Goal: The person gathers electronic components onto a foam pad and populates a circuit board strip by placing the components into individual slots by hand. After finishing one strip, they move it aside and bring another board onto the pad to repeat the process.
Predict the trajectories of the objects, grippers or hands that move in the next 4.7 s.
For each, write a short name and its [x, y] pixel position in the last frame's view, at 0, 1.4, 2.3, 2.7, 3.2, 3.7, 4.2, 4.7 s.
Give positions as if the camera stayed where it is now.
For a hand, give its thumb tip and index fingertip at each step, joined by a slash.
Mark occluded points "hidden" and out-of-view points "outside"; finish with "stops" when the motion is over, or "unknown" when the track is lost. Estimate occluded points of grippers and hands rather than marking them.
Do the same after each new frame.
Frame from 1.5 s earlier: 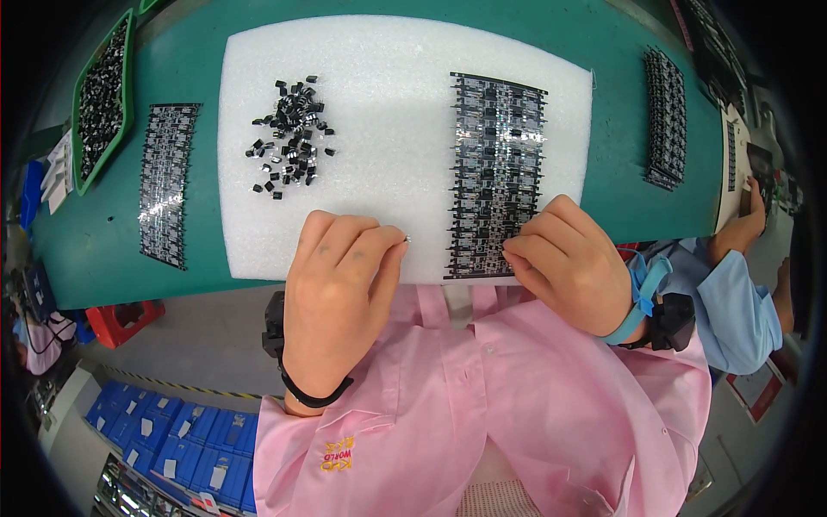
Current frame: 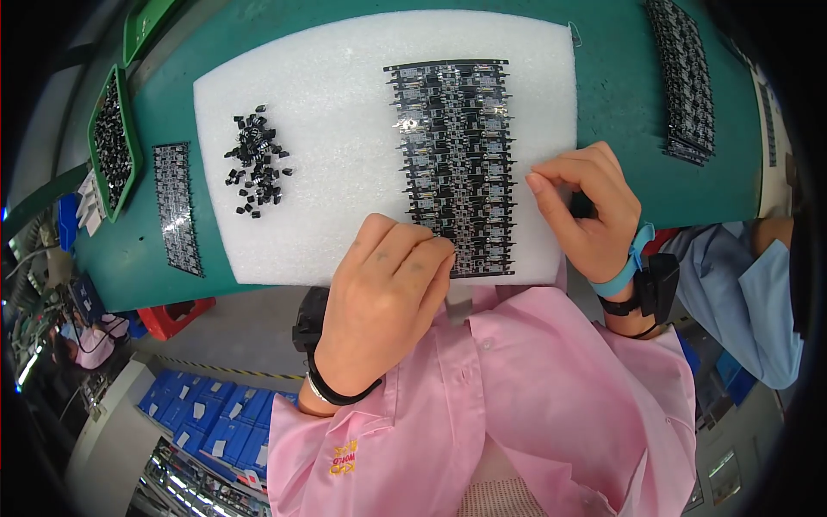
small black capacitor: hidden [301, 191] [346, 224] [359, 216] [355, 207] [355, 202] [352, 198] [349, 195]
small black capacitor: hidden [296, 176] [433, 234] [492, 263] stops
left hand: [440, 262]/[446, 244] [306, 203]/[289, 189] [338, 232]/[331, 224] [349, 226]/[342, 218] [346, 216]/[338, 211] [346, 211]/[337, 205] [343, 208]/[334, 201] [341, 204]/[333, 198]
right hand: [535, 176]/[542, 170] [327, 175]/[305, 165] [358, 168]/[342, 160] [507, 267]/[501, 252] [505, 270]/[497, 259] [505, 268]/[497, 255] [513, 274]/[498, 256] [510, 268]/[499, 256]

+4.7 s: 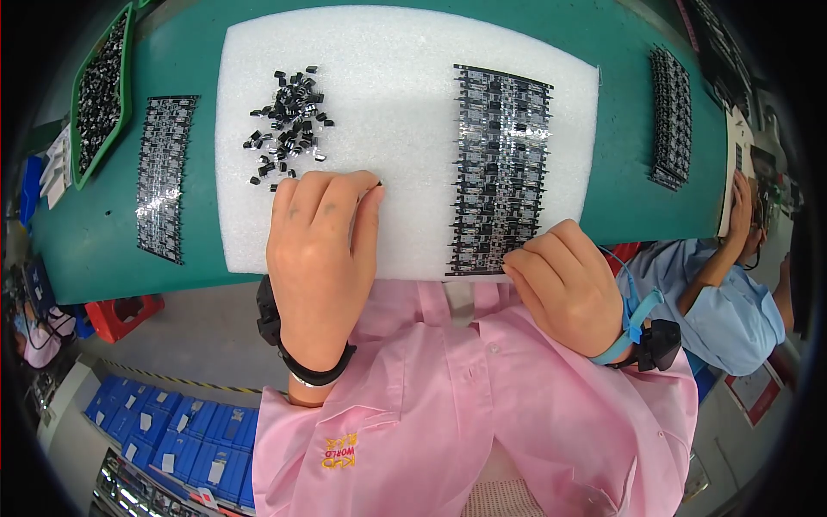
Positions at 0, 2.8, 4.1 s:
small black capacitor: [380, 184] [459, 256] hidden
left hand: [369, 191]/[363, 184] [452, 279]/[473, 261] [442, 271]/[452, 219]
right hand: [521, 269]/[517, 256] [517, 244]/[527, 231] [475, 258]/[552, 188]

